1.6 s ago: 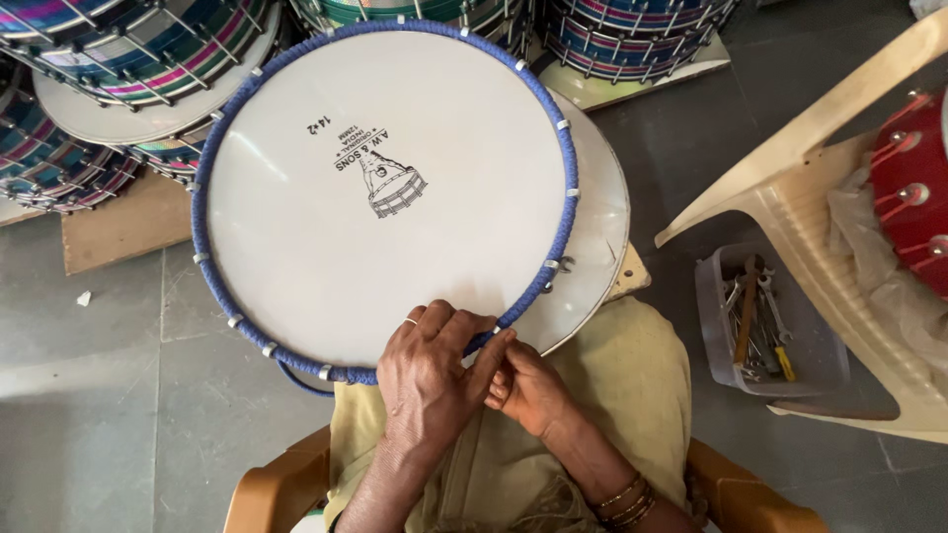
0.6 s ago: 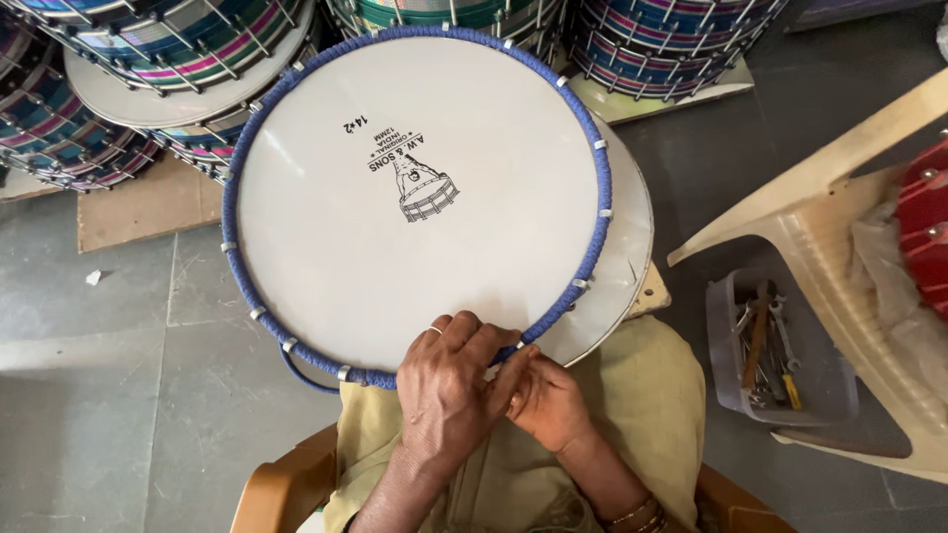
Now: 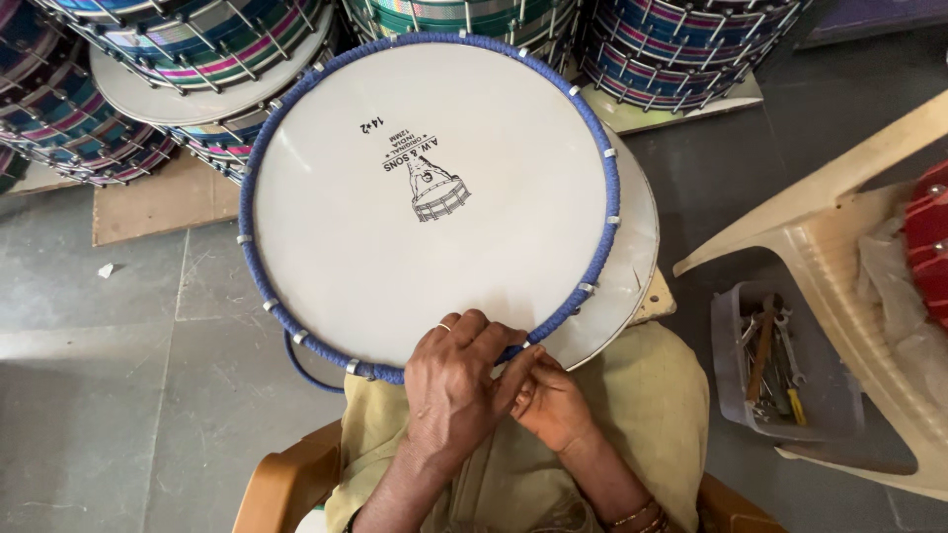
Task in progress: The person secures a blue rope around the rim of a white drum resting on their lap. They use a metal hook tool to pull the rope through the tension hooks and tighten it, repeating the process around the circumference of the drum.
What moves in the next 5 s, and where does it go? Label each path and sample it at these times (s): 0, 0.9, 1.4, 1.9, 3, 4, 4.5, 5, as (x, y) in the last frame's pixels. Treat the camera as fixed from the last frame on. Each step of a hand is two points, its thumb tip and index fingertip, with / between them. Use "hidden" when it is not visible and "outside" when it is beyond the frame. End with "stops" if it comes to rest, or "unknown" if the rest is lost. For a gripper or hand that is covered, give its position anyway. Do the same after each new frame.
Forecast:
white drum with blue rope-wrapped rim: (428, 207) (445, 207) (459, 201) (457, 204) (432, 203) (434, 208) (441, 206) (442, 205)
right hand: (536, 356)/(532, 362) (543, 356)/(532, 358) (555, 350)/(531, 344) (556, 347)/(525, 337) (546, 346)/(519, 358) (533, 350)/(515, 364) stops

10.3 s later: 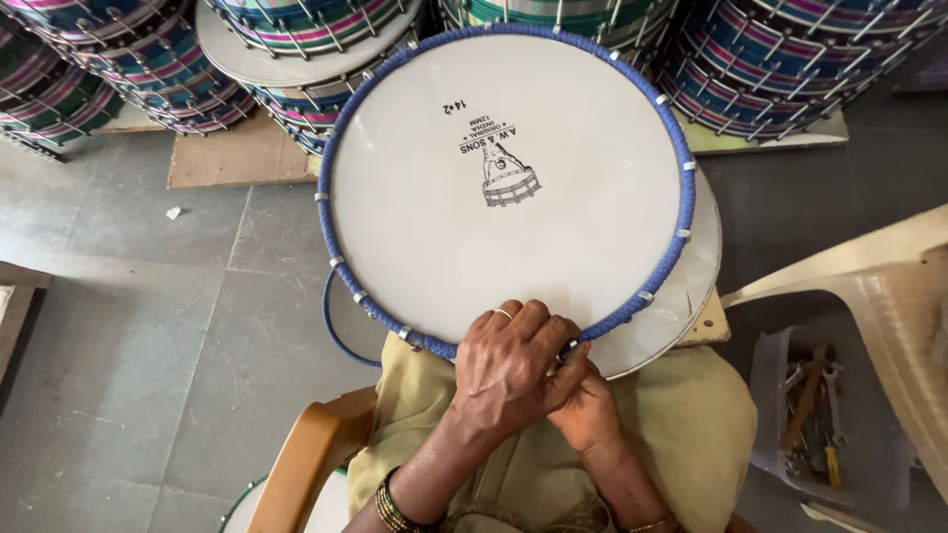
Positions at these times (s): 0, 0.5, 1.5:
right hand: (579, 352)/(556, 345) (572, 348)/(559, 362) (574, 330)/(553, 328)

